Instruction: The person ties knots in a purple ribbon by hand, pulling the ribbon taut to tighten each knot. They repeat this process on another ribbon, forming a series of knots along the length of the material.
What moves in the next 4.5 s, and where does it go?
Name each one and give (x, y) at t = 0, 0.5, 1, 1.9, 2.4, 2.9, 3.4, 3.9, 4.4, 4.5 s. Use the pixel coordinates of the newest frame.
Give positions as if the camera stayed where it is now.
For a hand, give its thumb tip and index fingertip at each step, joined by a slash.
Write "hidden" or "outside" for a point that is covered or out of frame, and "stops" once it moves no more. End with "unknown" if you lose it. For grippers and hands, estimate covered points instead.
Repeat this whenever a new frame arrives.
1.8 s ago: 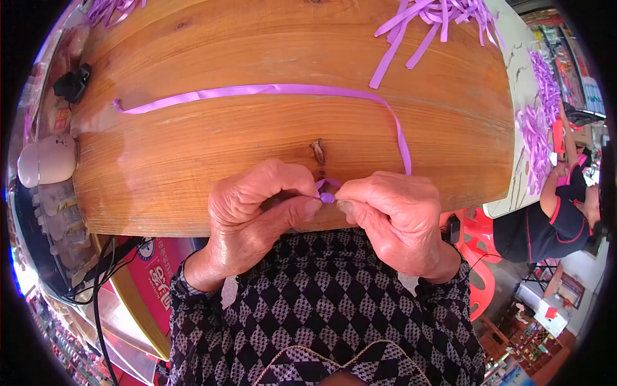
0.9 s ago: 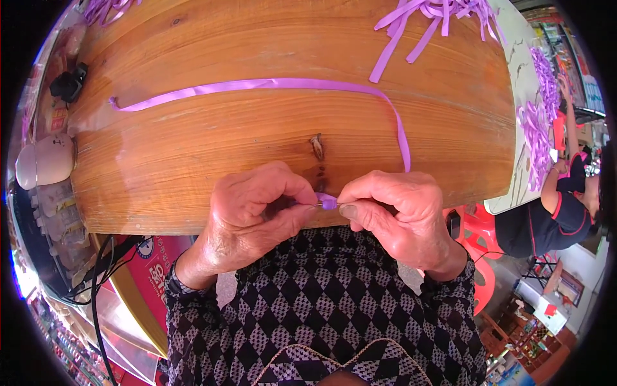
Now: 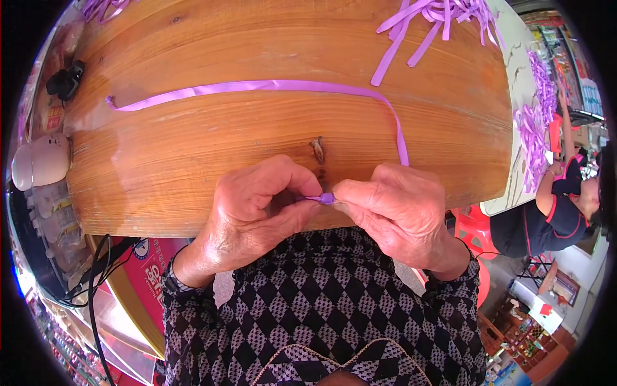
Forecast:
purple ribbon with clasp ends: (323, 86) (324, 87) (324, 88) (269, 112) (329, 73) (327, 122) (316, 143) (361, 147) (356, 149) (357, 151)
thin metal threading needle: (335, 199) (368, 193) (399, 187) (400, 221) hidden hidden hidden (480, 39) outside outside
left hand: (313, 206)/(309, 192) (323, 220)/(330, 194) (319, 210)/(312, 195) (374, 239)/(373, 223) (145, 105)/(136, 98) (125, 159)/(100, 127) (240, 180)/(248, 141) (300, 169)/(314, 138) (323, 171)/(323, 151) (323, 176)/(321, 154)
right hand: (348, 205)/(342, 195) (347, 205)/(351, 197) (406, 196)/(420, 189) (398, 225)/(407, 225) (529, 134)/(528, 134) (495, 125)/(496, 129) (483, 125)/(482, 117) (504, 55)/(500, 42) outside outside

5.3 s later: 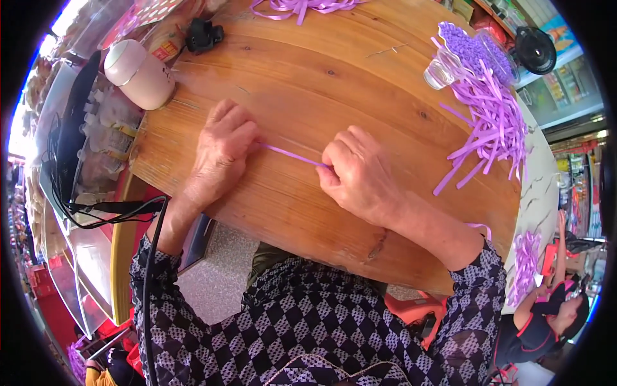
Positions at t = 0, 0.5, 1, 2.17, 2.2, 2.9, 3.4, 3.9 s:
purple ribbon with clasp ends: (307, 160) (376, 207) (381, 218) (378, 184) (367, 178) (339, 175) (352, 201) (361, 208)
left hand: (255, 144)/(255, 138) (331, 205)/(347, 173) (361, 226)/(365, 210) (420, 277)/(441, 243) (439, 286)/(449, 257) (421, 254)/(423, 250) (392, 258)/(398, 245) (393, 243)/(404, 238)
right hand: (327, 163)/(335, 163) (369, 204)/(376, 201) (371, 217)/(381, 207) (441, 263)/(446, 262) (439, 265)/(445, 264) (419, 263)/(424, 259) (406, 246)/(409, 242) (398, 248)/(398, 235)

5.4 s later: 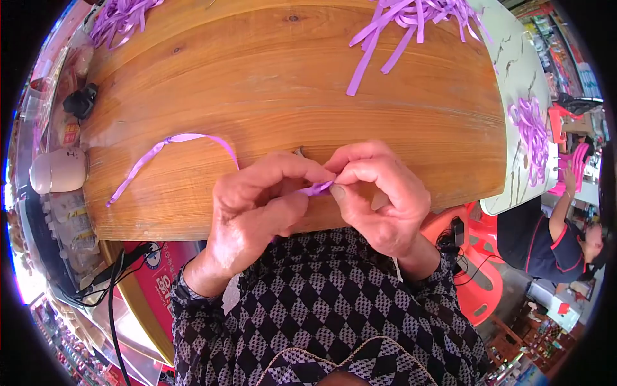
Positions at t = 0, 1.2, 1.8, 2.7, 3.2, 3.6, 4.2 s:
left hand: (311, 196)/(322, 188) (330, 206)/(329, 196) (334, 206)/(332, 201) (334, 207)/(330, 196) (324, 200)/(323, 198) stops
right hand: (341, 182)/(343, 179) (353, 202)/(357, 198) (335, 222)/(343, 195) (341, 221)/(345, 202) (332, 212)/(335, 183) (339, 200)/(342, 192) (351, 194)/(351, 192)

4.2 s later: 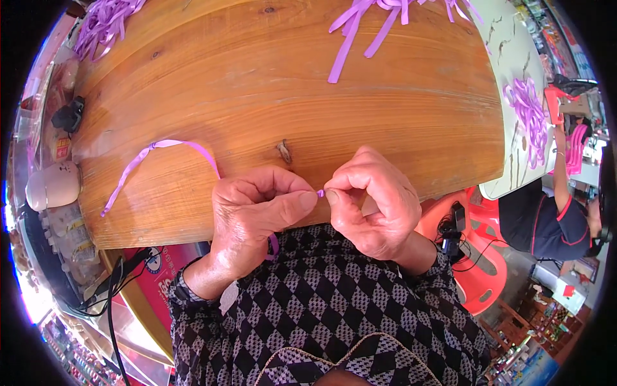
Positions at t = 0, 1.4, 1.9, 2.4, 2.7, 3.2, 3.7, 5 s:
purple ribbon with clasp ends: (215, 168) (218, 174) (218, 189) (232, 192) (236, 223) (297, 134) (289, 157) (297, 176)
left hand: (308, 197)/(305, 193) (305, 203)/(308, 206) (326, 258)/(319, 249) (151, 164)/(145, 159) (169, 189)/(170, 182) (123, 172)/(125, 171) (116, 212)/(116, 218) (268, 189)/(266, 183)
right hand: (339, 187)/(338, 184) (320, 233)/(327, 196) (340, 259)/(359, 244) (298, 136)/(284, 109) (219, 184)/(213, 172) (473, 127)/(468, 122) (508, 127)/(507, 121) (328, 187)/(330, 171)

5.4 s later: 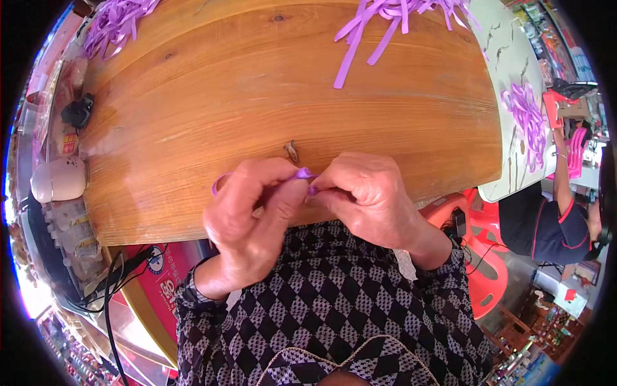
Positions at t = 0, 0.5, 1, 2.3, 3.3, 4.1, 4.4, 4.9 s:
purple ribbon with clasp ends: (217, 183) (308, 172) (301, 173) (311, 157) (300, 172) (297, 179) (286, 176) (264, 170)
left hand: (298, 183)/(288, 171) (286, 179)/(290, 164) (293, 193)/(290, 177) (288, 182)/(278, 152) (298, 191)/(298, 197) (308, 235)/(301, 228) (307, 217)/(299, 203) (311, 217)/(312, 191)
right hand: (316, 195)/(318, 187) (320, 189)/(324, 179) (306, 200)/(315, 187) (311, 209)/(313, 185) (314, 210)/(315, 187) (324, 241)/(326, 217) (327, 213)/(324, 190) (328, 212)/(326, 207)

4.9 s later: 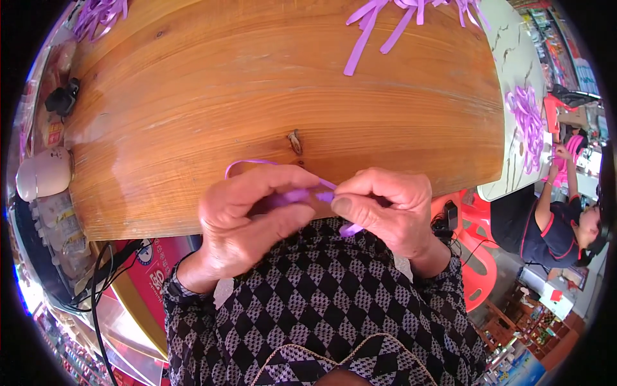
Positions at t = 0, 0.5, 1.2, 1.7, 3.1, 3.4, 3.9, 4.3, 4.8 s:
purple ribbon with clasp ends: (265, 162) (318, 191) (320, 189) (317, 195) (316, 193) (321, 199) (319, 196) (319, 194) (260, 175)
left hand: (318, 216)/(319, 188) (297, 194)/(301, 174) (299, 193)/(303, 179) (303, 196)/(304, 180) (310, 194)/(307, 182) (317, 198)/(308, 191) (314, 199)/(310, 189) (310, 195)/(314, 178) (317, 202)/(316, 190)
right hand: (336, 211)/(333, 205) (339, 200)/(337, 189) (339, 204)/(338, 185) (331, 205)/(333, 189) (328, 197)/(334, 182) (326, 206)/(333, 194) (320, 207)/(331, 188) (328, 198)/(336, 184) (327, 204)/(337, 188)

